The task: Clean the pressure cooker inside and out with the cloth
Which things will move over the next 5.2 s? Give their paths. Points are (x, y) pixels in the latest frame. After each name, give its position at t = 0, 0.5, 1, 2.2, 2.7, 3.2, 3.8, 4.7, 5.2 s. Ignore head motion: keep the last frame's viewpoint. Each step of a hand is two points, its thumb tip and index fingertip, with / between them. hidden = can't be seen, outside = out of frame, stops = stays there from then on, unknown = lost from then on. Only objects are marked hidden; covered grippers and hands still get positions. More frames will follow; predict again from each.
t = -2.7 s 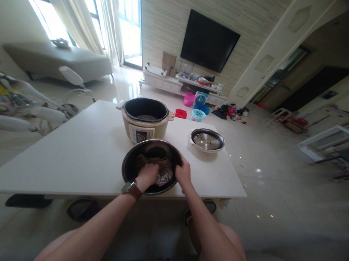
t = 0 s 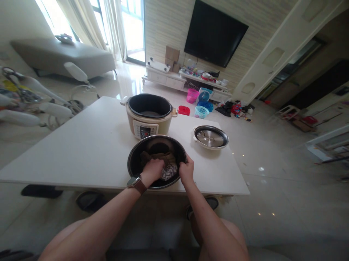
gold and black inner pot: (157, 162) (160, 161) (162, 161) (157, 161) (158, 160) (159, 161) (158, 159) (164, 160) (164, 160)
beige patterned cloth: (166, 166) (167, 168) (168, 170) (169, 162) (167, 159) (173, 163) (164, 167) (175, 164) (165, 169)

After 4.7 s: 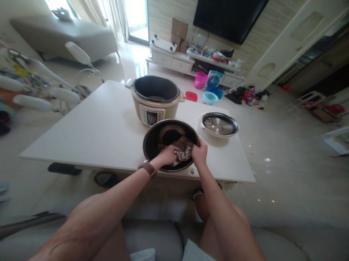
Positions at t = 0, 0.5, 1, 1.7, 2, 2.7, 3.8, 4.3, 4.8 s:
beige patterned cloth: (182, 149) (172, 154) (180, 148) (174, 150) (181, 149) (177, 149) (176, 156) (184, 149) (177, 149)
left hand: (174, 157)/(182, 154) (164, 153)/(166, 154) (173, 150)/(177, 153) (166, 153)/(169, 153) (172, 156)/(178, 155) (168, 154)/(173, 154) (167, 156)/(171, 157) (176, 153)/(184, 150) (168, 152)/(171, 153)
right hand: (193, 146)/(188, 136) (193, 145)/(189, 136) (193, 145)/(189, 137) (194, 145)/(189, 138) (194, 145)/(191, 136) (190, 148)/(189, 139) (196, 146)/(191, 130) (195, 147)/(190, 131) (196, 145)/(193, 130)

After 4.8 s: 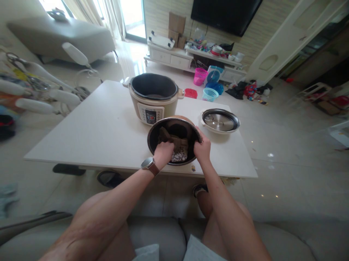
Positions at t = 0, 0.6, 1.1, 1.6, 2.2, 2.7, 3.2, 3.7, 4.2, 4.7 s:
gold and black inner pot: (174, 140) (174, 141) (174, 141) (175, 142) (174, 139) (172, 141) (170, 142) (168, 139) (169, 138) (166, 140)
beige patterned cloth: (178, 147) (181, 149) (180, 148) (182, 150) (182, 139) (178, 147) (173, 151) (175, 147) (173, 148) (171, 150)
left hand: (169, 150)/(171, 150) (170, 151)/(174, 150) (170, 152)/(175, 151) (173, 154)/(177, 151) (171, 141)/(181, 138) (169, 151)/(175, 149) (164, 151)/(166, 152) (167, 151)/(172, 150) (165, 150)/(168, 151) (163, 149)/(165, 150)
right hand: (196, 142)/(193, 127) (194, 137)/(193, 130) (196, 142)/(191, 134) (195, 139)/(191, 133) (195, 139)/(190, 136) (194, 139)/(188, 135) (193, 139)/(187, 133) (190, 144)/(186, 136) (191, 142)/(187, 137) (189, 146)/(184, 135)

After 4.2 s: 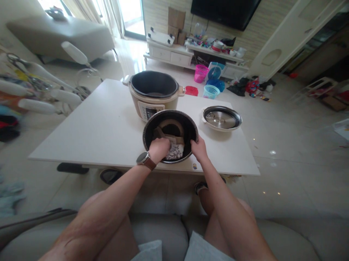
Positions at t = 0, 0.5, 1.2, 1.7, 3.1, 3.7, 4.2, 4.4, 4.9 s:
gold and black inner pot: (171, 136) (167, 138) (166, 138) (170, 139) (168, 138) (168, 140) (166, 140) stops
left hand: (166, 148)/(169, 150) (165, 147)/(166, 148) (167, 148)/(169, 149) (166, 150)/(168, 151) (166, 148)/(169, 149) (164, 148)/(166, 149) (170, 150)/(176, 148) (171, 153)/(178, 152) (171, 151)/(176, 150)
right hand: (192, 140)/(188, 135) (190, 144)/(185, 133) (189, 145)/(186, 132) (192, 141)/(187, 132) (190, 143)/(186, 132) (191, 141)/(187, 127) stops

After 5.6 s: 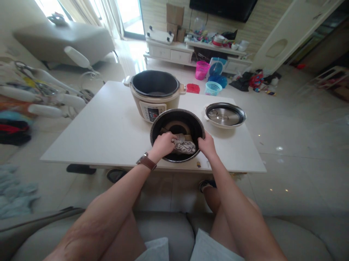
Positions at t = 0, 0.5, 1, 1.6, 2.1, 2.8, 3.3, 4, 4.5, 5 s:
gold and black inner pot: (177, 136) (188, 136) (190, 133) (189, 134) (194, 133) (193, 139) (195, 140) (196, 141) (199, 143) (193, 140)
beige patterned cloth: (182, 144) (174, 120) (148, 120) (140, 118) (160, 115) (172, 123) (187, 128) (173, 127) (185, 127) (170, 124)
left hand: (171, 143)/(179, 141) (159, 118)/(159, 113) (137, 113)/(144, 111) (133, 114)/(134, 111) (156, 119)/(156, 118) (175, 126)/(176, 121) (188, 146)/(195, 128) (175, 128)/(176, 128) (186, 141)/(189, 125) (172, 129)/(173, 126)
right hand: (199, 139)/(195, 131) (204, 141)/(202, 135) (204, 141)/(203, 135) (178, 153)/(182, 153) (204, 128)/(212, 138) (205, 125)/(214, 139) (209, 124)/(212, 139) (208, 122)/(212, 136) (209, 124)/(218, 139) (207, 125)/(215, 139)

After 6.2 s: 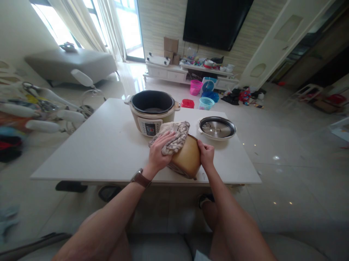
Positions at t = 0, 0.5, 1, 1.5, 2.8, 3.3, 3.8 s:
beige patterned cloth: (172, 137) (157, 139) (167, 134) (166, 133) (155, 141) (165, 136) (170, 134)
left hand: (173, 150)/(178, 136) (159, 138)/(161, 138) (168, 142)/(169, 135) (170, 144)/(170, 134) (156, 137)/(158, 138) (166, 140)/(167, 139) (171, 145)/(172, 136)

